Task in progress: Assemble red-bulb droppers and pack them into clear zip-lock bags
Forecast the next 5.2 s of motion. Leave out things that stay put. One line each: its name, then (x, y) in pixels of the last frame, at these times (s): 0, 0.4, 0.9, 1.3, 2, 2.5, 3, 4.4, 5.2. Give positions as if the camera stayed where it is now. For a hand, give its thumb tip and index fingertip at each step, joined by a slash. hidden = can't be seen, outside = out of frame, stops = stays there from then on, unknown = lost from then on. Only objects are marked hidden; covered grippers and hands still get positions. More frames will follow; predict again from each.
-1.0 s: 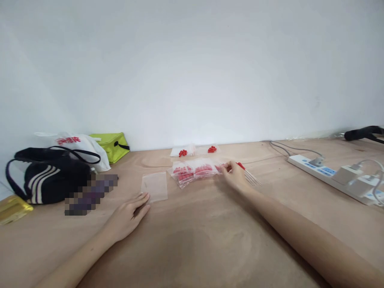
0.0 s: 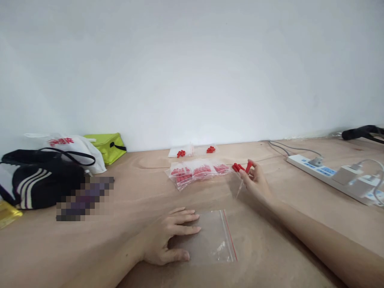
clear zip-lock bag with red seal line: (207, 238) (208, 225) (210, 212) (209, 209) (207, 209) (207, 212) (209, 208) (208, 207) (206, 206)
red-bulb dropper: (244, 179) (240, 189) (236, 192) (219, 199) (209, 206) stops
red-bulb dropper: hidden hidden hidden hidden hidden hidden (246, 172) (240, 183) (208, 203)
right hand: (241, 170)/(247, 160) (238, 181)/(243, 171) (233, 185)/(235, 178) (225, 199)/(223, 196) (217, 207)/(214, 212) (225, 197)/(226, 199) (244, 171)/(247, 166) (238, 178)/(245, 172) (224, 192)/(220, 196)

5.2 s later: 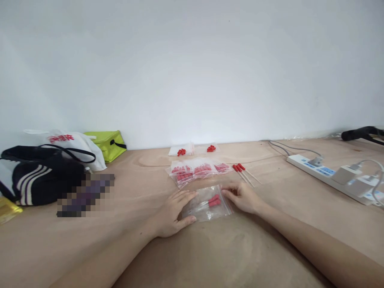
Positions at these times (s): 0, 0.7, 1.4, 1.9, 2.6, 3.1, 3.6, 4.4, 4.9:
red-bulb dropper: hidden (243, 166) (236, 179) (215, 192) (210, 201) (210, 201) (210, 201) hidden hidden
red-bulb dropper: hidden (241, 174) (241, 174) (241, 174) (241, 173) (243, 169) (237, 178) (209, 199) (207, 196)
right hand: (224, 190)/(220, 195) (245, 172)/(246, 164) (235, 176)/(239, 172) (220, 190)/(223, 186) (239, 177)/(239, 172) (241, 177)/(251, 158) (232, 177)/(240, 168) (219, 194)/(215, 198) (256, 175)/(255, 169)

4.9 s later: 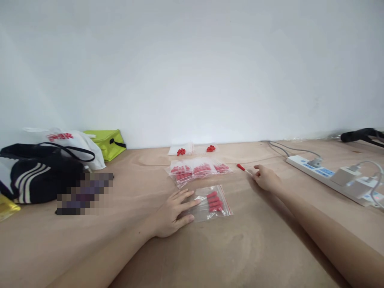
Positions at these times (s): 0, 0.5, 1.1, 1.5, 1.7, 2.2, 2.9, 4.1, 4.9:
clear zip-lock bag with red seal line: (209, 203) (209, 203) (209, 202) (208, 202) (208, 203) (209, 204) (209, 204) (209, 204) (211, 193)
zip-lock bag of red droppers: (220, 166) (220, 166) (220, 166) (220, 166) (220, 166) (220, 166) (220, 166) (221, 168) (228, 169)
red-bulb dropper: (246, 171) (244, 172) (234, 179) (232, 181) (224, 187) (211, 197) hidden hidden hidden
right hand: (255, 176)/(255, 169) (239, 177)/(249, 159) (232, 178)/(237, 171) (229, 180)/(236, 176) (224, 186)/(228, 182) (219, 194)/(215, 200) (218, 198)/(218, 198) (218, 171)/(217, 174) (219, 206)/(212, 195)

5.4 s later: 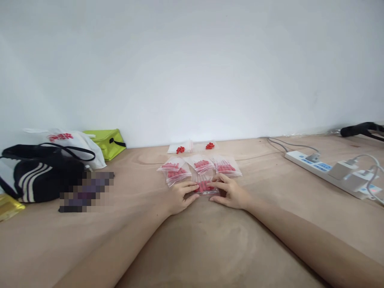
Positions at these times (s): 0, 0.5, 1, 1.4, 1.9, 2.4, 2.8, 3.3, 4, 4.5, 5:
left hand: (198, 195)/(201, 188) (195, 192)/(202, 188) (196, 194)/(201, 193) (194, 195)/(198, 194) (195, 193)/(198, 195) (192, 192)/(195, 192) (194, 192)/(194, 193) (207, 191)/(209, 192) (199, 190)/(202, 190) (197, 189)/(199, 190) (198, 188)/(198, 191)
right hand: (212, 200)/(206, 187) (218, 187)/(217, 189) (205, 194)/(204, 192) (208, 192)/(205, 191) (203, 190)/(205, 191) (217, 191)/(215, 189) (217, 190)/(219, 192) (210, 190)/(213, 193) (215, 189)/(216, 193) (212, 190)/(214, 192) (213, 188)/(213, 192)

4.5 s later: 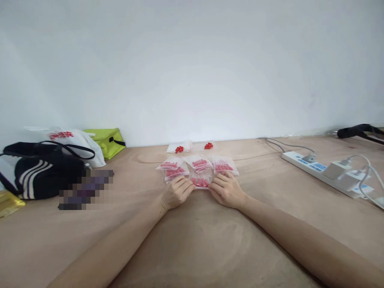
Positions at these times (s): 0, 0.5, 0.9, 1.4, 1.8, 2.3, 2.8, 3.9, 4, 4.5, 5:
clear zip-lock bag with red seal line: (201, 178) (202, 179) (202, 182) (231, 154) (238, 166) (242, 166) stops
zip-lock bag of red droppers: (224, 165) (224, 165) (224, 165) (224, 165) (224, 165) (199, 172) (206, 170) (206, 168) (206, 168) (203, 168) (203, 170)
stack of bagged red droppers: (199, 163) (199, 163) (199, 163) (199, 163) (195, 165) (172, 166) stops
loose pile of bagged red droppers: (173, 169) (173, 169) (173, 169) (173, 169) (173, 169) (152, 169) stops
left hand: (194, 187)/(196, 188) (195, 187)/(195, 189) (196, 195)/(195, 196) (203, 167)/(203, 164) (208, 172)/(208, 166) (181, 176)/(186, 172) (207, 179)/(208, 176) (196, 176)/(199, 177) (197, 177)/(198, 178) (200, 177)/(202, 178) (199, 178)/(201, 179)
right hand: (209, 189)/(211, 191) (210, 187)/(210, 191) (211, 189)/(213, 191) (247, 149)/(243, 155) (241, 164)/(246, 167) (213, 178)/(208, 178) (217, 170)/(217, 174) (220, 174)/(216, 176) (220, 174)/(218, 177) (204, 177)/(204, 178) (205, 177)/(207, 182)

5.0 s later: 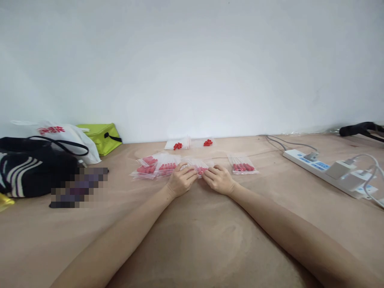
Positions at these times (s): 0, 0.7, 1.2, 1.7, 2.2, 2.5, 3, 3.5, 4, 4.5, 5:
zip-lock bag of red droppers: (202, 169) (203, 178) (214, 170) (242, 164) stops
zip-lock bag of red droppers: hidden (188, 169) (190, 167) (197, 174) (199, 182) (200, 183) (200, 181) (198, 181) stops
left hand: (197, 176)/(200, 178) (192, 191)/(195, 195) (194, 188)/(195, 174) (195, 186)/(198, 180) (195, 199)/(199, 190) (187, 196)/(192, 195) (191, 192)/(194, 193) stops
right hand: (203, 176)/(206, 180) (222, 186)/(219, 190) (229, 177)/(222, 176) (250, 178)/(249, 170) (212, 191)/(210, 193) (216, 191)/(212, 191) (205, 191)/(203, 191) (200, 187)/(203, 190) (209, 193)/(209, 189) (215, 187)/(216, 192) (195, 189)/(199, 193)

